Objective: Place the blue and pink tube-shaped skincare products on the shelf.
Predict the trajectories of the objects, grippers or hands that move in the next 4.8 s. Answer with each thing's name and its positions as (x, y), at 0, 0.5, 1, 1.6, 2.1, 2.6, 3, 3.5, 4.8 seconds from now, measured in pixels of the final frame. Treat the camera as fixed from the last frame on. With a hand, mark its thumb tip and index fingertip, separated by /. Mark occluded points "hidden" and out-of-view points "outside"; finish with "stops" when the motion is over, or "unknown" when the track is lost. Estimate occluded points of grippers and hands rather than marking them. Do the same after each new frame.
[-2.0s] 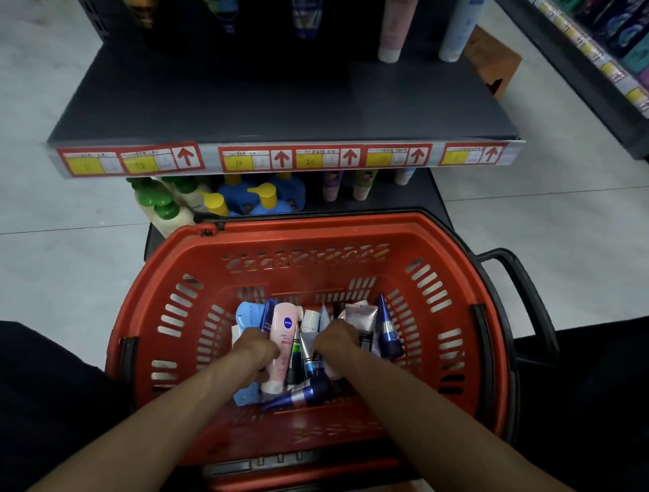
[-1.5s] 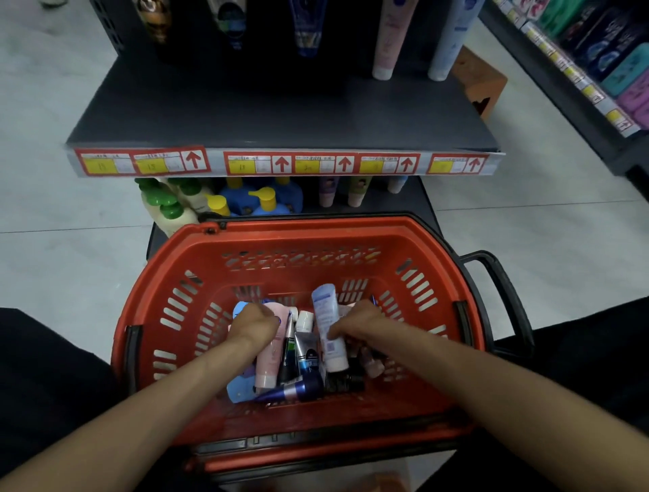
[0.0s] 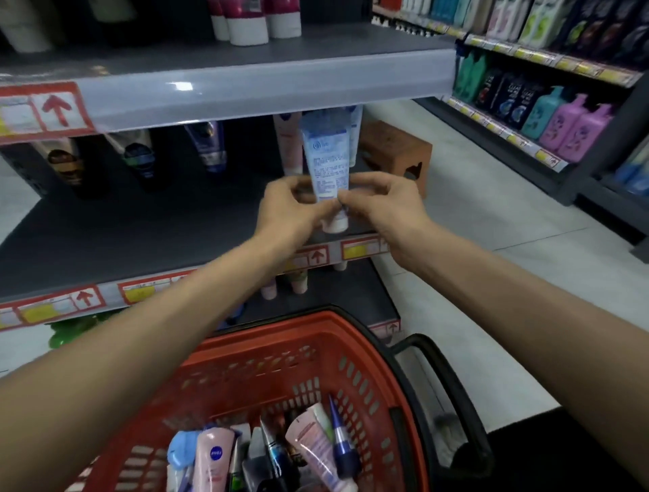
pale blue tube with white cap: (328, 167) (348, 144) (348, 140) stops
bright blue cartoon tube: (182, 451) (182, 451) (182, 451) (182, 451) (182, 451) (182, 451) (182, 451) (182, 451) (198, 444)
pink Nivea tube: (213, 462) (213, 462) (213, 462) (213, 462) (213, 462) (213, 462) (207, 488) outside outside
left hand: (344, 205)/(327, 189) (361, 171)/(338, 159) (355, 166)/(338, 152) (309, 240)/(307, 225) (250, 384)/(255, 366) (286, 466)/(292, 434) outside/(251, 453) (169, 488)/(163, 483) (194, 457)/(177, 464)
right hand: (335, 196)/(346, 183) (369, 196)/(363, 175) (367, 183)/(370, 162) (326, 256)/(319, 232) (335, 411)/(315, 397) (359, 422)/(334, 414) (366, 422)/(332, 415) (349, 428)/(319, 424) (349, 432)/(321, 428)

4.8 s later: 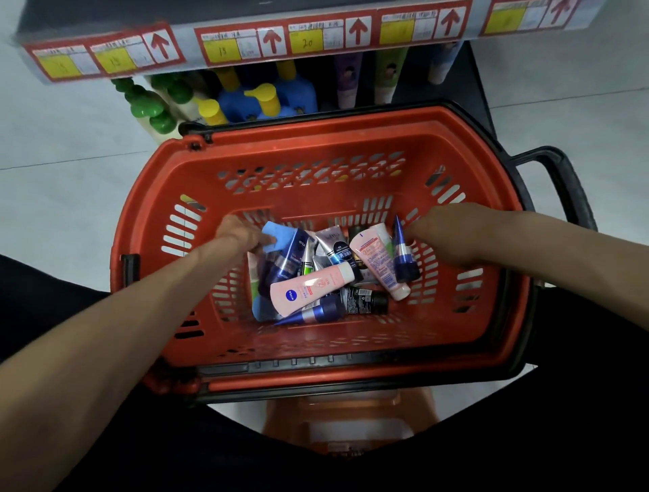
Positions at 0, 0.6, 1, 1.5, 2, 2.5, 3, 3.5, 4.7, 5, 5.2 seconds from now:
bright blue cartoon tube: (276, 237) (300, 180) (335, 122) outside outside outside outside outside outside stops
left hand: (275, 244)/(261, 247) (283, 145)/(270, 143) (289, 59)/(299, 73) (418, 9)/outside outside outside outside outside (264, 216)/(270, 211) (237, 222)/(244, 222) (226, 214)/(235, 214)
right hand: (438, 239)/(403, 235) (358, 223)/(351, 174) (349, 179)/(347, 149) (428, 28)/outside outside outside outside outside (304, 255)/(288, 243) (265, 287)/(261, 287) (261, 299)/(257, 295)

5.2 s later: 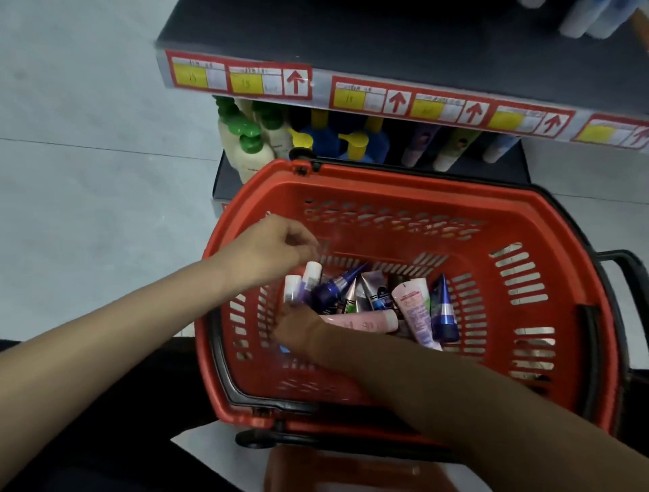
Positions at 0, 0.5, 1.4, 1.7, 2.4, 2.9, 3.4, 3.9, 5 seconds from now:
bright blue cartoon tube: (287, 347) (286, 348) (444, 206) (556, 160) outside outside (561, 106) (414, 308) (420, 310)
red shopping basket: (404, 309) (404, 309) (404, 309) (404, 309) (404, 309) (404, 309) (393, 296) (388, 308) (407, 294)
left hand: (315, 247)/(322, 248) (315, 238)/(323, 240) (397, 175)/(422, 208) (514, 170)/(530, 204) outside outside/(642, 59) (546, 152)/(544, 121) (396, 326)/(402, 311) (527, 170)/(530, 178)
right hand: (295, 332)/(288, 328) (297, 341)/(290, 328) (483, 163)/(489, 161) (622, 91)/(610, 92) outside outside (555, 242)/(569, 188) (566, 273)/(580, 215) (517, 280)/(485, 252)

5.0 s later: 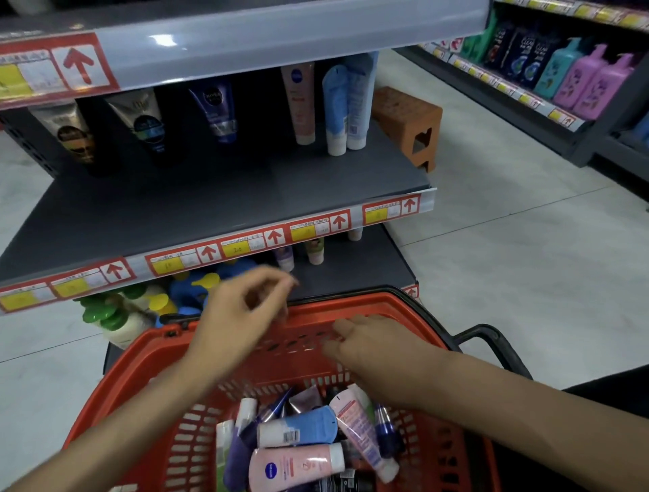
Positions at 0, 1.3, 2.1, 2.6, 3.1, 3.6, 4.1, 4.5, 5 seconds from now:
bright blue cartoon tube: (336, 109) (277, 225) (214, 426) (219, 440) (226, 454) (230, 446) (211, 438) stops
bright blue cartoon tube: (299, 429) (299, 429) (273, 438) (377, 472) (313, 476) stops
pink Nivea tube: (294, 465) (294, 465) (287, 463) (355, 409) (276, 474) (276, 474) (276, 474) (273, 479) (261, 472)
pink Nivea tube: (361, 432) (361, 432) (361, 432) (361, 432) (349, 417) (350, 418) (353, 444) (324, 408) (320, 297)
left hand: (291, 285)/(299, 289) (284, 257)/(284, 245) (213, 447)/(210, 455) (215, 471)/(207, 462) (210, 484)/(207, 473) (218, 460)/(213, 463) (247, 473)/(253, 447) (254, 474)/(268, 454) (293, 354)/(308, 333)
right hand: (360, 362)/(324, 347) (363, 310)/(347, 299) (311, 491)/(289, 413) (338, 437)/(358, 417) (340, 440)/(342, 445) (354, 444)/(369, 424) (354, 464)/(353, 440) (324, 423)/(315, 410) (314, 310)/(310, 297)

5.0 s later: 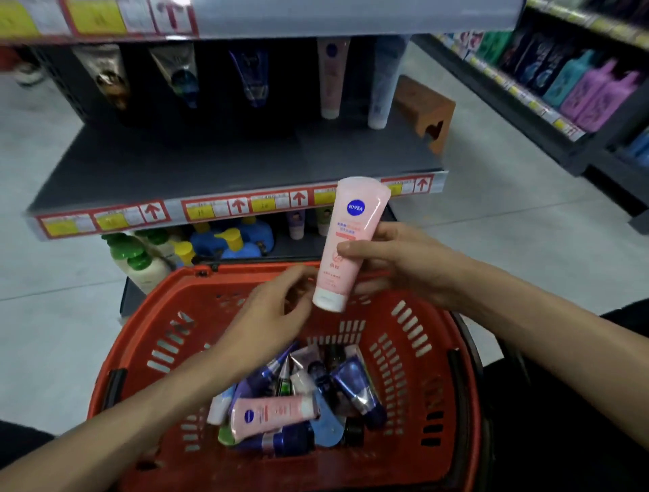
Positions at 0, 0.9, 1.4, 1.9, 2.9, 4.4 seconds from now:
pink Nivea tube: (272, 414) (272, 414) (272, 414) (272, 414) (272, 414) (301, 299)
pink Nivea tube: (350, 241) (351, 110) (337, 95) (340, 84) (342, 49) (342, 49)
left hand: (317, 292)/(331, 276) (357, 150)/(354, 138) (344, 131)/(329, 111) (340, 109)/(322, 98) (267, 308)/(272, 305) (301, 280)/(311, 293)
right hand: (341, 254)/(336, 246) (354, 159)/(360, 136) (347, 153)/(341, 119) (349, 152)/(335, 114) (315, 303)/(303, 290) (317, 315)/(322, 294)

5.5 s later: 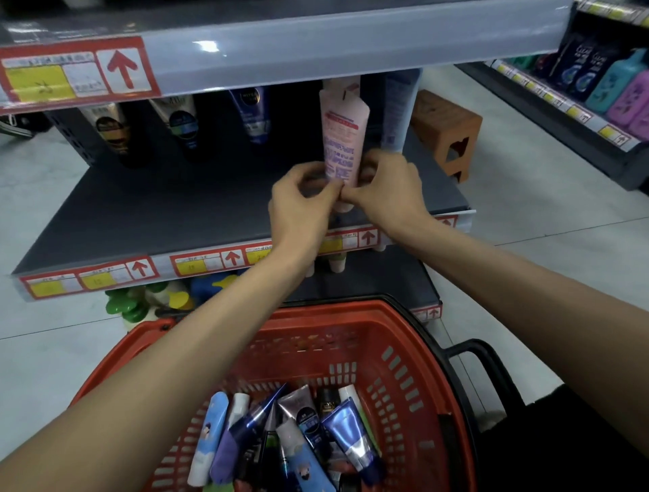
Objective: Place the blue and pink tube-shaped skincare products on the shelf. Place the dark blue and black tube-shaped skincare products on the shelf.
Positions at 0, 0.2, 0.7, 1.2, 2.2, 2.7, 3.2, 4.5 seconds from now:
bright blue cartoon tube: (208, 438) (208, 438) (208, 438) (208, 438) (221, 448) (222, 443) (223, 429) outside
pink Nivea tube: (344, 145) (343, 143) (344, 132) (319, 232) stops
dark blue Nivea Men tube: (255, 418) (255, 418) (255, 418) (255, 418) (309, 428) (389, 410) (368, 406) (278, 280)
black tube with green stripe: (270, 446) (270, 446) (270, 446) (270, 446) (295, 472) (324, 407) (313, 442) (313, 442)
left hand: (339, 179)/(332, 166) (345, 170)/(331, 161) (338, 166)/(329, 161) (241, 337)/(244, 353) (204, 455)/(202, 440) (206, 461)/(216, 438) (218, 469)/(234, 452) (273, 336)/(236, 293)
right hand: (337, 187)/(347, 176) (345, 180)/(350, 173) (335, 176)/(360, 158) (293, 325)/(296, 305) (324, 473)/(295, 417) (344, 424)/(362, 406) (350, 430)/(370, 411) (286, 273)/(293, 278)

